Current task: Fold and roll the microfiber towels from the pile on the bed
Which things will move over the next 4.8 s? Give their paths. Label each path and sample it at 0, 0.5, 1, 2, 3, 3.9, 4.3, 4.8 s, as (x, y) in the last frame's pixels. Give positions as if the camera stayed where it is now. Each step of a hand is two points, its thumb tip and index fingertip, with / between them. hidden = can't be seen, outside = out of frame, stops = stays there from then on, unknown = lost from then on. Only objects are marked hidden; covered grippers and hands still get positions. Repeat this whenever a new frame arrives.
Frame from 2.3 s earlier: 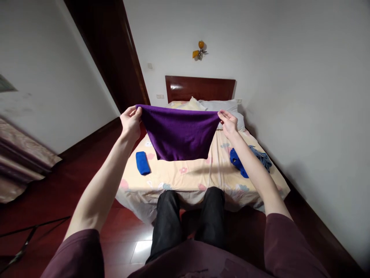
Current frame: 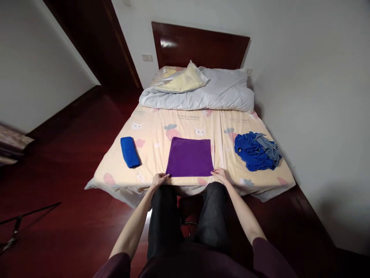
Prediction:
right hand: (209, 173)/(214, 173) (212, 178)/(218, 177) (209, 152)/(213, 151) (210, 141)/(208, 141) (203, 143)/(202, 142) (199, 146)/(200, 142) (201, 159)/(202, 154) (209, 170)/(210, 169)

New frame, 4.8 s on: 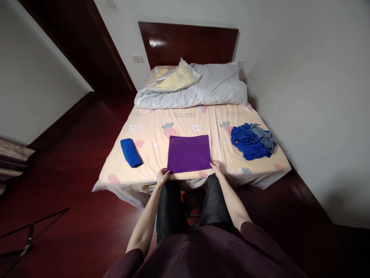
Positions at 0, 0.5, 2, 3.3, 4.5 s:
left hand: (169, 171)/(168, 169) (171, 174)/(169, 171) (166, 174)/(164, 178) (170, 180)/(169, 173) (169, 170)/(170, 169)
right hand: (208, 163)/(209, 161) (211, 170)/(210, 164) stops

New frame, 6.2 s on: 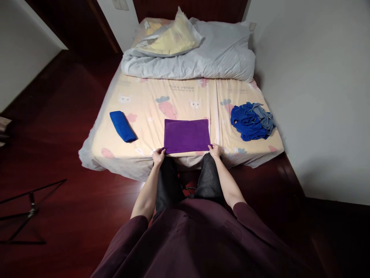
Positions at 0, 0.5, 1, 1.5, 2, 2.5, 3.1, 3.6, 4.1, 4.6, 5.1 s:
left hand: (165, 149)/(165, 150) (164, 148)/(165, 151) (164, 149)/(164, 148) (174, 155)/(173, 147) (168, 154)/(172, 147) (165, 158)/(170, 151) (164, 149)/(163, 149) (161, 149)/(162, 149) (162, 148)/(162, 149) (172, 155)/(171, 147) (167, 151)/(172, 146)
right hand: (208, 145)/(211, 149) (209, 146)/(209, 147) (209, 146)/(209, 143) (203, 151)/(200, 147) (207, 149)/(202, 144) (208, 151)/(204, 147) (208, 146)/(208, 144) (209, 145)/(210, 146) (209, 145)/(209, 146) (204, 152)/(202, 146) (207, 149)/(202, 144)

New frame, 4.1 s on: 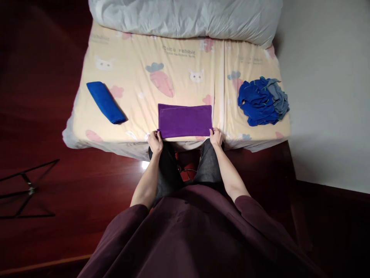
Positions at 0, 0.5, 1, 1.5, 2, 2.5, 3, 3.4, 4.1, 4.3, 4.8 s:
left hand: (158, 132)/(158, 132) (170, 140)/(168, 130) (164, 135)/(169, 129) (161, 137)/(160, 131) (158, 131)/(158, 133) (157, 132)/(156, 132) (163, 134)/(162, 129) (170, 138)/(168, 127) (164, 138)/(168, 132) (162, 137)/(164, 130) (162, 132)/(158, 129)
right hand: (211, 129)/(211, 130) (206, 137)/(203, 130) (209, 134)/(203, 128) (209, 134)/(208, 130) (209, 129)/(210, 129) (210, 129)/(211, 129) (211, 132)/(208, 127) (203, 133)/(205, 127) (209, 135)/(207, 130) (209, 133)/(210, 129) (206, 133)/(209, 127)

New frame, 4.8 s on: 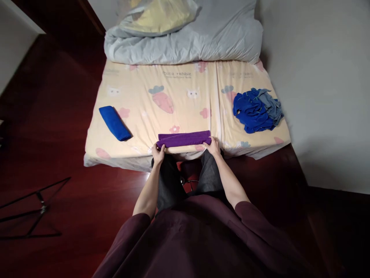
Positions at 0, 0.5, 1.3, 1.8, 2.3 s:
left hand: (164, 145)/(160, 143) (159, 144)/(158, 144) (160, 141)/(157, 144) (184, 147)/(181, 149) (172, 136)/(171, 140)
right hand: (205, 143)/(208, 137) (207, 139)/(208, 139) (206, 139)/(209, 141) (194, 142)/(191, 135) (196, 146)/(194, 137)

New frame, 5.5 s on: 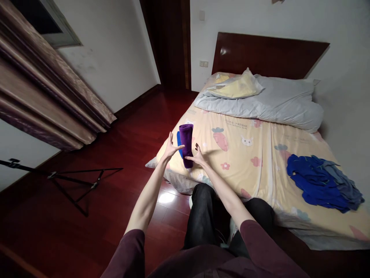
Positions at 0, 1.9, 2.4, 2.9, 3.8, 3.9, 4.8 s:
purple microfiber towel: (187, 144) (194, 148) stops
gray-blue microfiber towel: (345, 183) (345, 183) (351, 187) outside (271, 232) (285, 247) (281, 236)

